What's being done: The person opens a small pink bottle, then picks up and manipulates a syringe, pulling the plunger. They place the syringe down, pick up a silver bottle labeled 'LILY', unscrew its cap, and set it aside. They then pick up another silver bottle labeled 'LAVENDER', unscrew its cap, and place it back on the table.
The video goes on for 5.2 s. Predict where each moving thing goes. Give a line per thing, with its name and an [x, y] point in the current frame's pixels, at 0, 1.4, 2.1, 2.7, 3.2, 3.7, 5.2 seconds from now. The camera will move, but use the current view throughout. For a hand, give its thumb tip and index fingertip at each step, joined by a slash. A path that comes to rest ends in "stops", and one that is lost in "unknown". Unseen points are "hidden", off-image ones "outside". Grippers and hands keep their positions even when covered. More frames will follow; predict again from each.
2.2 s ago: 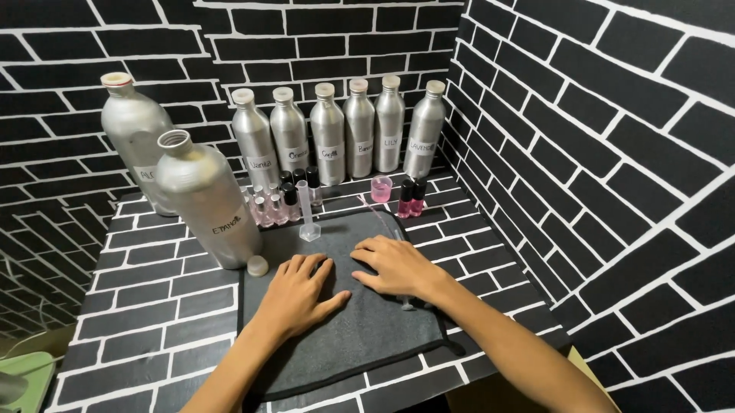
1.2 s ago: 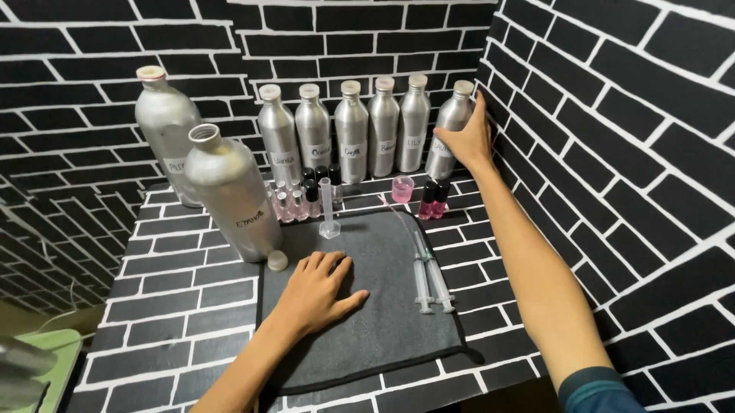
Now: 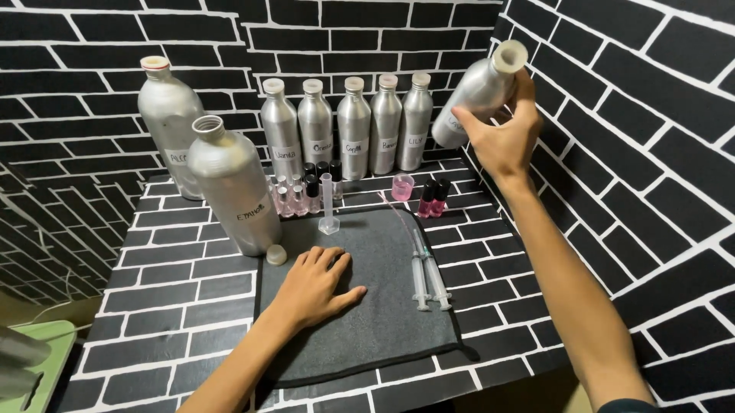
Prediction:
silver bottle labeled LAVENDER: [475, 99] [363, 239] [365, 239] [363, 241] [359, 250] [364, 245] [362, 233]
translucent white bottle cap: [510, 55] [355, 165] [356, 165] [353, 166] [348, 175] [353, 173] [365, 192]
left hand: [363, 292]/[347, 257] [356, 267]/[370, 249] [368, 276]/[364, 250] [365, 278]/[362, 253] [355, 288]/[366, 277] [367, 284]/[361, 261] [360, 279]/[349, 225]
right hand: [456, 109]/[508, 64] [377, 223]/[371, 199] [384, 223]/[372, 203] [382, 224]/[372, 203] [371, 234]/[368, 213] [377, 228]/[365, 216] [365, 271]/[376, 208]

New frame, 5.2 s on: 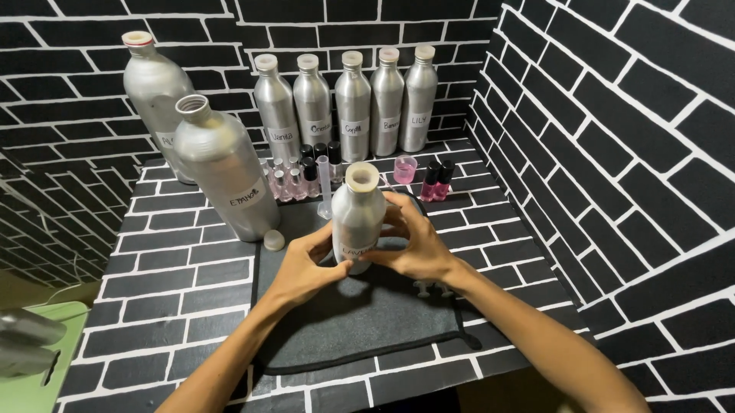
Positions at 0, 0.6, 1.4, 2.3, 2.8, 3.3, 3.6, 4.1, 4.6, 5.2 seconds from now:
right hand: [363, 259]/[373, 193] [364, 251]/[367, 192] [335, 185]/[360, 159] [335, 171]/[352, 163] [333, 190]/[367, 152] [359, 174]/[349, 157] [359, 188]/[372, 141] [336, 179]/[367, 161] stops

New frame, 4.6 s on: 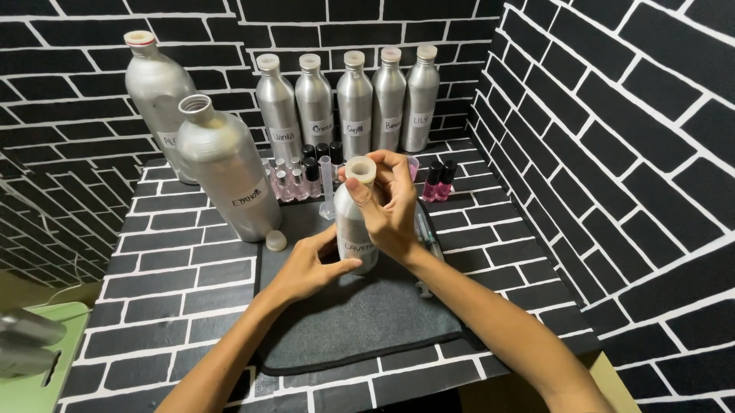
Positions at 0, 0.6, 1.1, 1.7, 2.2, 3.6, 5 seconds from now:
translucent white bottle cap: [361, 169] [361, 167] [360, 167] [359, 167] [360, 167] [397, 233] [391, 195]
right hand: [347, 177]/[367, 158] [346, 177]/[366, 160] [350, 184]/[363, 142] [361, 173]/[349, 153] [344, 177]/[364, 156] [397, 244]/[386, 228] [396, 196]/[390, 187]

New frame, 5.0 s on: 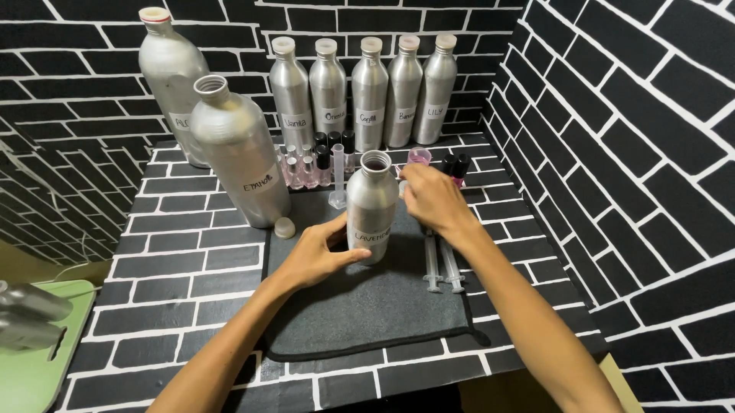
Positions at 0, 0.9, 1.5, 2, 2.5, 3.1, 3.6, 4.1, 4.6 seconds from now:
silver bottle labeled LAVENDER: [372, 211] [384, 193] [387, 144] stops
left hand: [373, 256]/[361, 201] [376, 282]/[353, 230] [372, 278]/[351, 227] [371, 276]/[352, 226] [371, 276]/[351, 227] [351, 242]/[333, 210] [350, 240]/[331, 207] [350, 241]/[331, 214] [344, 239]/[331, 216]
right hand: [408, 188]/[402, 180] [390, 211]/[395, 148] [385, 159]/[414, 99] [386, 160]/[405, 101] [383, 161]/[410, 101] [378, 223]/[383, 204] [384, 209]/[399, 189] [367, 239]/[369, 210] [356, 261]/[364, 220]

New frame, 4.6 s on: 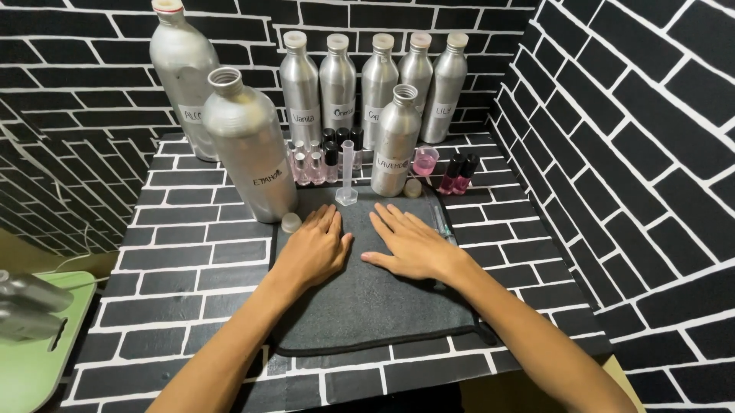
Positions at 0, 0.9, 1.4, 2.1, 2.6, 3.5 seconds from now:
small glass vial with black cap: [357, 149] [357, 149] [361, 166] [365, 188] [374, 193] [397, 219]
right hand: [364, 258]/[372, 217] [353, 204]/[356, 137] [362, 197]/[354, 139] [376, 233]/[377, 207] [375, 213]/[393, 208] [393, 223]/[387, 193]

